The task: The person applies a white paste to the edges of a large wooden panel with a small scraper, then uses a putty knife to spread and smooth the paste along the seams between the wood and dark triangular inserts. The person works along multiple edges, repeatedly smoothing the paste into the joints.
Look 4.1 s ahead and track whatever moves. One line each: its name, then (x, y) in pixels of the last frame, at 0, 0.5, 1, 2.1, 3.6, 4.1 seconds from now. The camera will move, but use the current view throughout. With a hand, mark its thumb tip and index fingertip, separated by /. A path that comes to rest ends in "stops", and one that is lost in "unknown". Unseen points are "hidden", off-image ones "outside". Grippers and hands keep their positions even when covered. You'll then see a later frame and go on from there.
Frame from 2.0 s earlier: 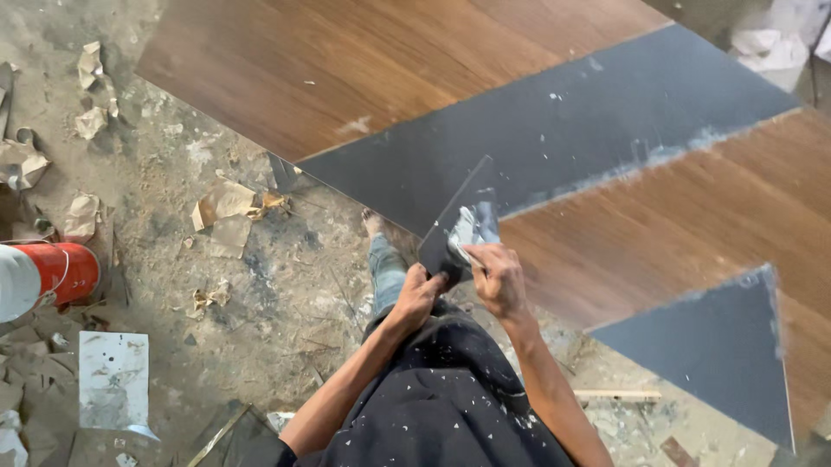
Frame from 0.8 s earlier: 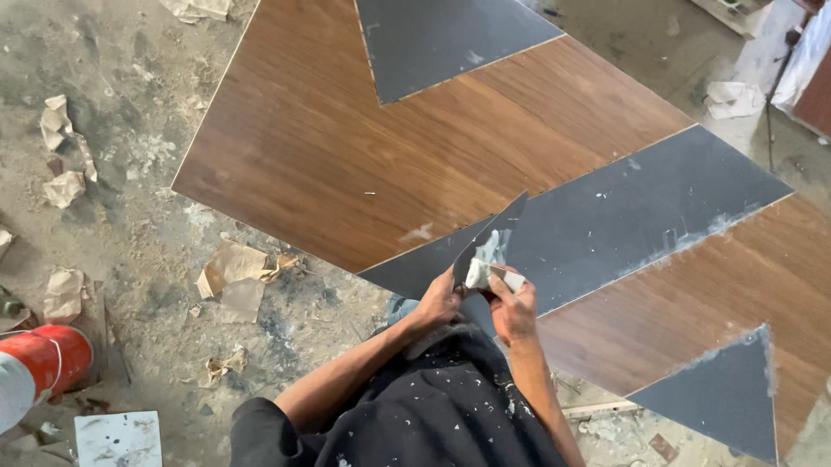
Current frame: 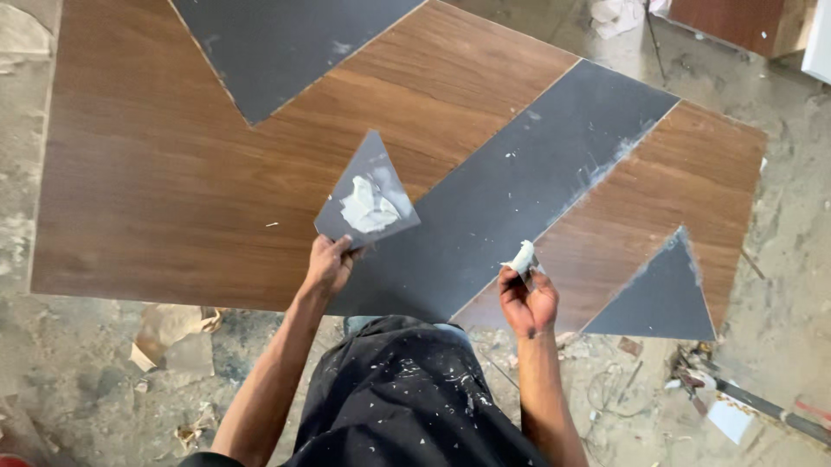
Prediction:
dark grey pointed offcut palette with white paste: (367, 201) (356, 157) stops
small flat white scraper: (525, 263) (573, 146) (501, 149) (517, 140) (550, 111) (552, 101)
left hand: (351, 231)/(355, 217) (319, 193)/(308, 189) unknown
right hand: (535, 271)/(527, 253) (573, 151)/(567, 141) (510, 156)/(498, 146) (521, 140)/(510, 136) (556, 118)/(542, 114) (570, 103)/(555, 99)

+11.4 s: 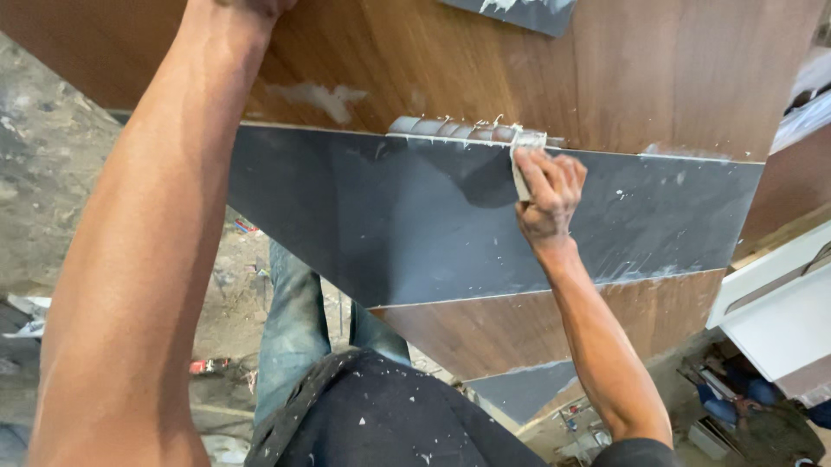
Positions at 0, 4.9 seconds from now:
small flat white scraper: (526, 161) (559, 149)
right hand: (535, 180)/(524, 151) (570, 171)/(561, 149)

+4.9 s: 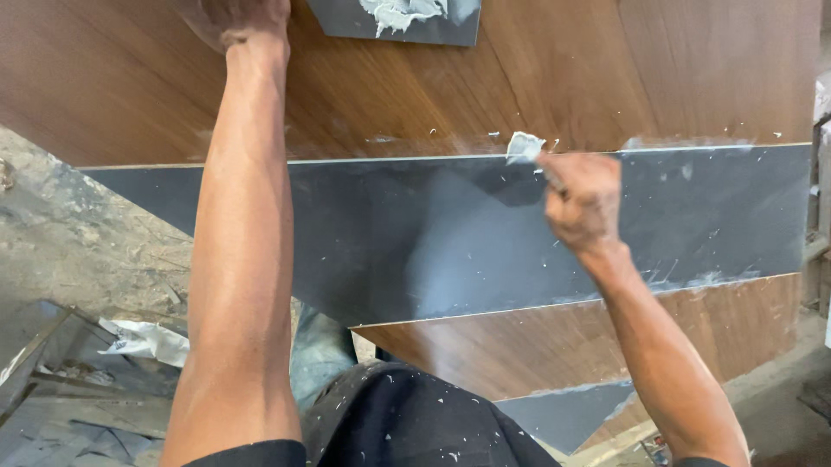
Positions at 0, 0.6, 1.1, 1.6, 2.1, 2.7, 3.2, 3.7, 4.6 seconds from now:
small flat white scraper: (532, 156) (530, 163) (512, 187) (526, 181) (559, 178) (647, 165) (434, 186) (463, 211) (467, 82)
right hand: (549, 177)/(533, 155) (532, 183)/(523, 162) (519, 192)/(509, 173) (531, 185)/(523, 169) (561, 183)/(556, 164) (633, 164)/(642, 158) (466, 187)/(466, 177) (491, 209)/(491, 203) (457, 87)/(447, 72)

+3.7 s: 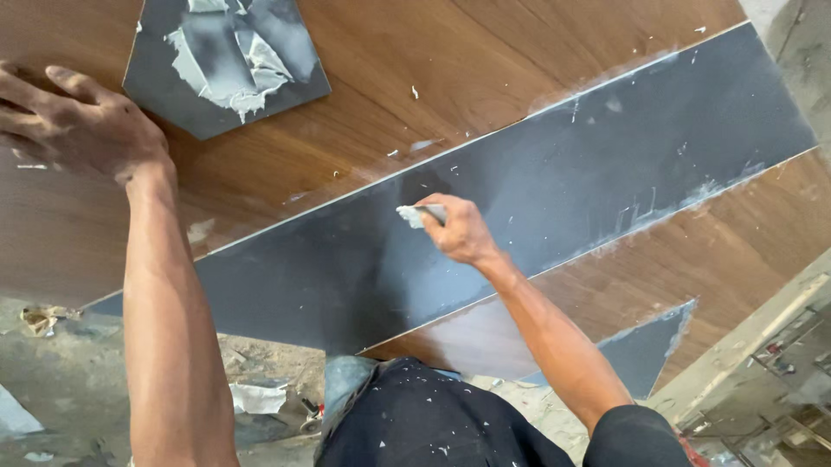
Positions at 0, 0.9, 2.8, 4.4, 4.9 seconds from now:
small flat white scraper: (422, 214) (351, 114) (517, 150) (505, 139) (606, 90)
left hand: (48, 74)/(3, 68) (70, 55)/(14, 48) (157, 106)/(153, 80) unknown
right hand: (447, 203)/(446, 197) (343, 123)/(331, 111) (532, 157)/(510, 141) (513, 162)/(493, 143) (599, 84)/(604, 75)

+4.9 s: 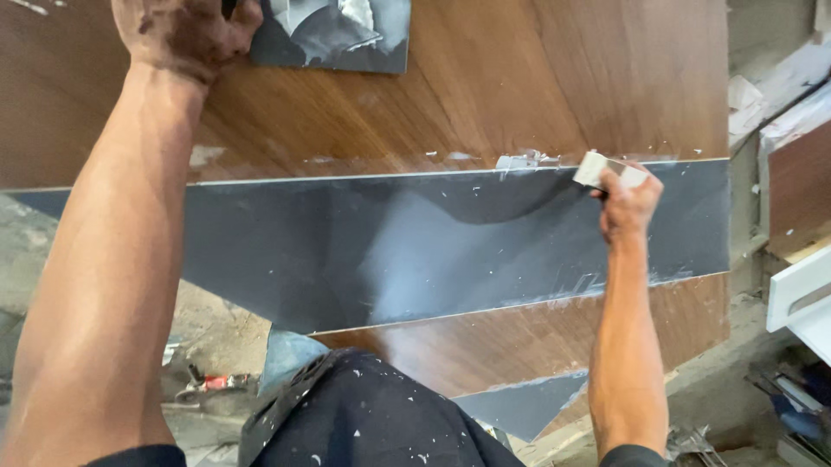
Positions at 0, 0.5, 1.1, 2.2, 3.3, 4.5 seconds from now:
small flat white scraper: (608, 173) (462, 152) (413, 70) (456, 217) (688, 197) (682, 199)
right hand: (604, 166)/(611, 160) (466, 156)/(459, 141) (405, 74)/(410, 40) (461, 240)/(463, 224) (694, 197)/(695, 197) (705, 193)/(692, 203)

